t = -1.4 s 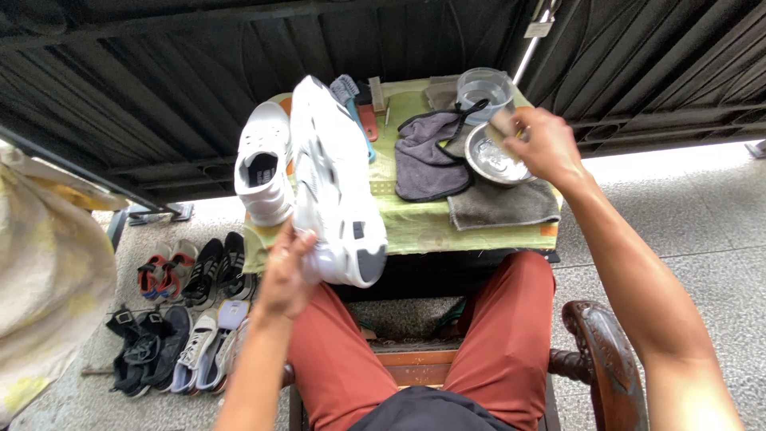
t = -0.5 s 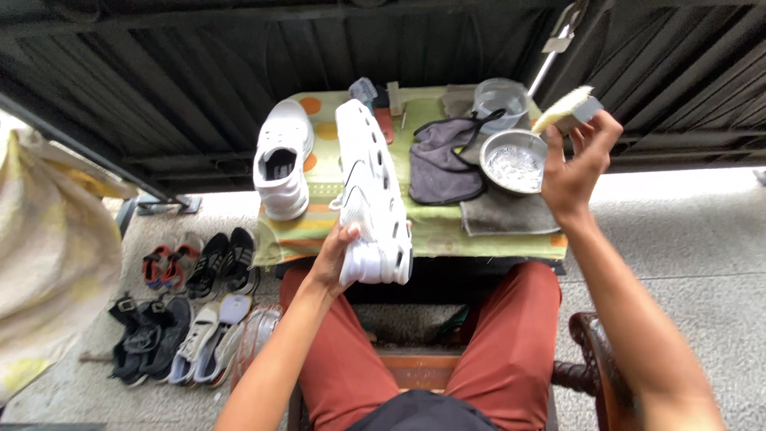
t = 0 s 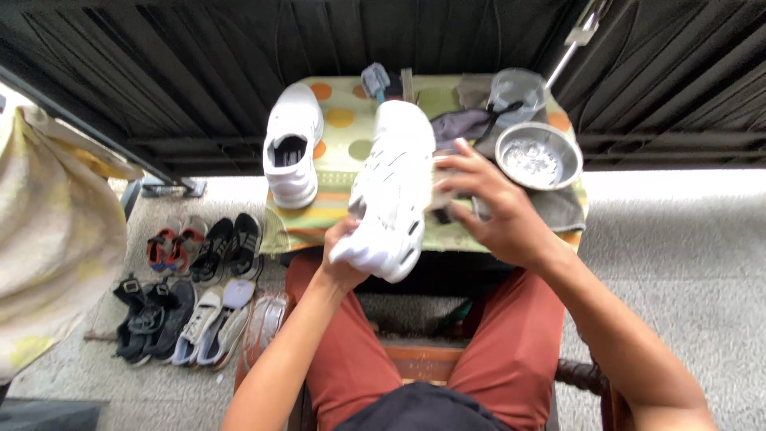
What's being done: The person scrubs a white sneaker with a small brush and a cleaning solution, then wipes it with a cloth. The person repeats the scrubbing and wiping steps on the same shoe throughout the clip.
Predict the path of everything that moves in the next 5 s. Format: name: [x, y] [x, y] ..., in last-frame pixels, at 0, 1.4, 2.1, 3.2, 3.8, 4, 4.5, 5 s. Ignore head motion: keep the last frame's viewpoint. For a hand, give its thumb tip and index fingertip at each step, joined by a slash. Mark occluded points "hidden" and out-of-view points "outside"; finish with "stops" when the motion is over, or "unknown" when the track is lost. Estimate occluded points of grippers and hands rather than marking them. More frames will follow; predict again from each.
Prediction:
white sneaker: [390, 189] [391, 162] [398, 177] [415, 169] stops
wooden scrub brush: [440, 182] [411, 208] [406, 219] [420, 213] [449, 180] [424, 211] [421, 212] [433, 198]
left hand: [365, 204]/[395, 199] [360, 212]/[348, 171] [361, 216]/[342, 192] [386, 211]/[373, 192] [397, 209]/[381, 186] [392, 212]/[376, 191] [385, 216]/[366, 193] [388, 214]/[371, 189]
right hand: [446, 205]/[434, 190] [394, 246]/[417, 185] [387, 254]/[398, 199] [404, 251]/[411, 189] [434, 215]/[447, 173] [411, 251]/[423, 206] [409, 253]/[419, 209] [413, 233]/[432, 191]

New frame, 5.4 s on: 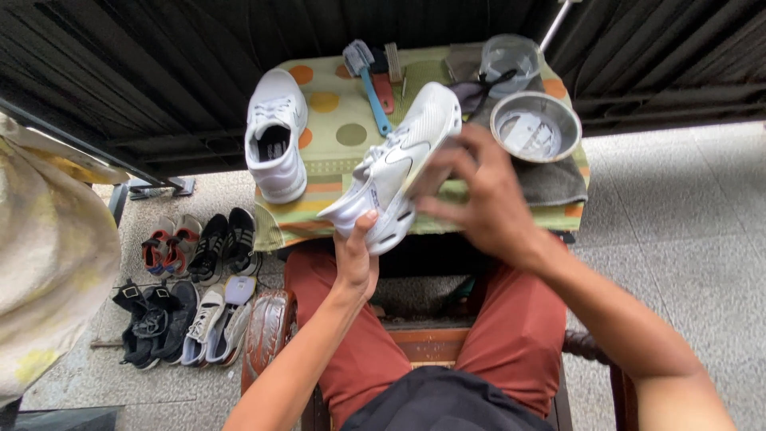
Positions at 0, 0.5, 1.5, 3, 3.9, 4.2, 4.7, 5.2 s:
white sneaker: [401, 164] [402, 166] [399, 177] [397, 155] [383, 147] stops
wooden scrub brush: [432, 171] [430, 182] [487, 132] [423, 190] [431, 189] [419, 201] [427, 193] [430, 192]
left hand: [377, 201]/[368, 180] [374, 207]/[359, 183] [365, 214]/[353, 185] [384, 204]/[377, 175] [383, 201]/[368, 176] [382, 199]/[364, 173] [383, 198]/[362, 172] [390, 199]/[364, 176]
right hand: [414, 204]/[434, 160] [421, 223]/[428, 175] [468, 172]/[489, 125] [417, 226]/[420, 178] [416, 221]/[425, 181] [407, 232]/[414, 197] [417, 227]/[420, 188] [420, 227]/[423, 185]

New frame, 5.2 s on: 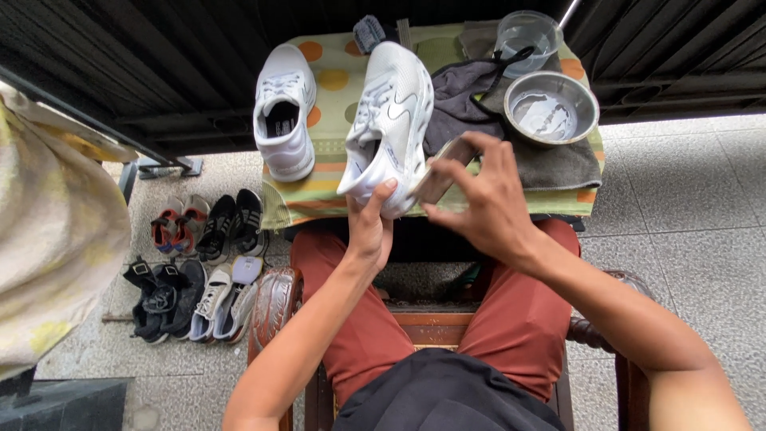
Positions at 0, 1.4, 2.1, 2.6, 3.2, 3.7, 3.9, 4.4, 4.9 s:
white sneaker: [390, 125] [409, 131] [415, 141] [413, 143] [413, 147] [411, 140] [411, 143] [411, 147] [410, 149]
wooden scrub brush: [440, 170] [443, 156] [447, 157] [441, 165] [463, 141] [471, 136] [460, 148] [466, 143] [502, 110]
left hand: [399, 177]/[373, 154] [394, 184]/[379, 158] [386, 180]/[384, 159] [384, 183]/[381, 157] [379, 193]/[372, 163] [381, 190]/[370, 158] [379, 186]/[376, 157] [375, 192]/[376, 147] [362, 194]/[363, 161]
right hand: [429, 206]/[434, 163] [429, 194]/[437, 150] [434, 196]/[438, 147] [431, 206]/[433, 159] [444, 179]/[455, 131] [452, 176]/[462, 128] [443, 188]/[451, 143] [454, 193]/[458, 138] [485, 152]/[494, 103]

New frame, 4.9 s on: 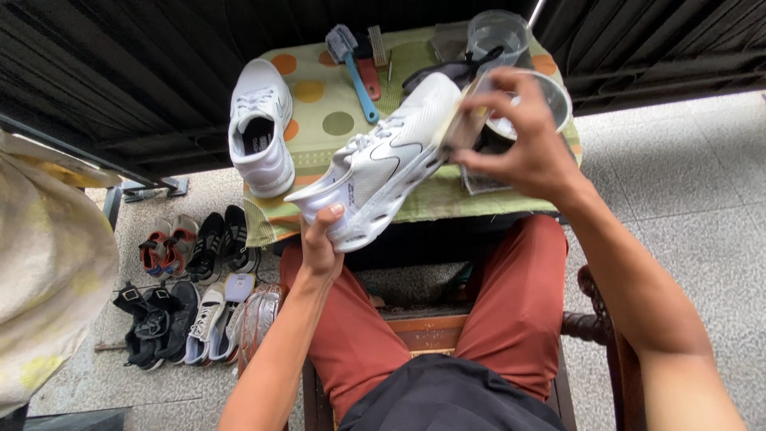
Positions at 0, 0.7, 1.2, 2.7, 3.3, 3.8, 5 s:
white sneaker: [383, 159] [387, 165] [384, 167] [383, 159] [386, 158] [381, 161] [379, 140]
wooden scrub brush: [468, 116] [487, 89] [465, 123] [467, 112] [461, 120] [446, 133] [390, 204]
left hand: [338, 207]/[339, 174] [333, 211]/[340, 175] [349, 210]/[344, 174] [358, 206]/[346, 175] [358, 206]/[351, 173] [352, 204]/[352, 176] [350, 190]/[349, 168]
right hand: [456, 158]/[460, 109] [484, 105]/[492, 64] [450, 166]/[457, 110] [445, 150]/[465, 97] [444, 157]/[456, 107] [430, 170]/[439, 123] [388, 249]/[375, 199]

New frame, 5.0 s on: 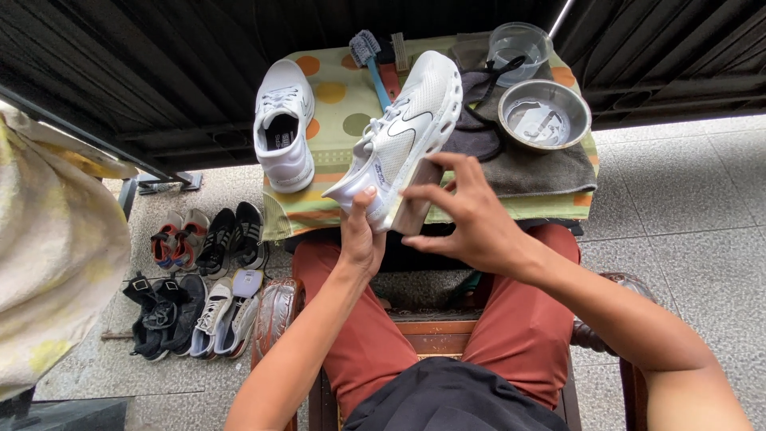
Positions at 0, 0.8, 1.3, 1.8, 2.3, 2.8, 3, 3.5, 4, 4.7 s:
wooden scrub brush: [414, 198] [429, 176] [425, 185] [417, 193] [408, 209] [426, 187] [457, 145] [456, 145] [450, 156] [429, 183]
left hand: [375, 183]/[373, 163] [379, 184]/[366, 161] [387, 188]/[368, 161] [393, 187]/[371, 159] [390, 187]/[371, 159] [379, 186]/[372, 159] [385, 183]/[381, 157] [385, 181]/[381, 161] [378, 193]/[369, 166] [376, 189]/[363, 164]
right hand: [409, 242]/[401, 192] [419, 213]/[425, 170] [415, 224]/[421, 177] [406, 230]/[410, 188] [405, 250]/[399, 206] [417, 228]/[418, 180] [441, 183]/[450, 140] [433, 181]/[451, 134] [435, 192]/[446, 149] [419, 228]/[420, 179]

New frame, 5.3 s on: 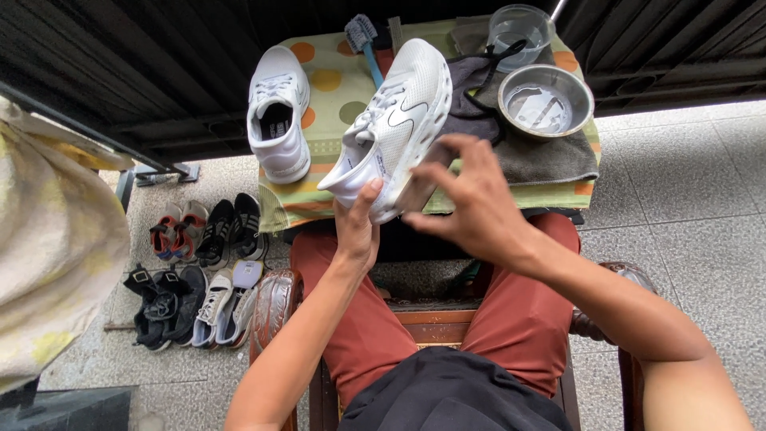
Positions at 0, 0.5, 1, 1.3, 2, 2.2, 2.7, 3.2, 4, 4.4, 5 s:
white sneaker: [396, 127] [399, 126] [400, 131] [400, 137] [403, 136] [399, 141] [403, 136] [395, 141] [397, 142] [395, 141] [400, 164]
wooden scrub brush: [425, 177] [432, 166] [445, 151] [460, 129] [492, 107] [499, 98] [469, 125] [486, 117] [471, 133] [507, 98] [504, 123]
left hand: [384, 177]/[363, 152] [371, 178]/[357, 149] [373, 172]/[367, 140] [366, 183]/[364, 153] [357, 181]/[359, 151] [355, 183]/[357, 154] [368, 184]/[367, 145] [349, 183]/[351, 156] [352, 183]/[354, 158] [344, 181]/[345, 150] [357, 188]/[356, 156]
right hand: [410, 218]/[413, 172] [422, 211]/[424, 161] [430, 191]/[431, 148] [438, 171]/[454, 126] [465, 148]/[490, 96] [466, 135]/[493, 85] [443, 170]/[468, 115] [466, 156]/[483, 105] [451, 175]/[465, 125] [481, 133]/[503, 88] [486, 160]/[499, 106]

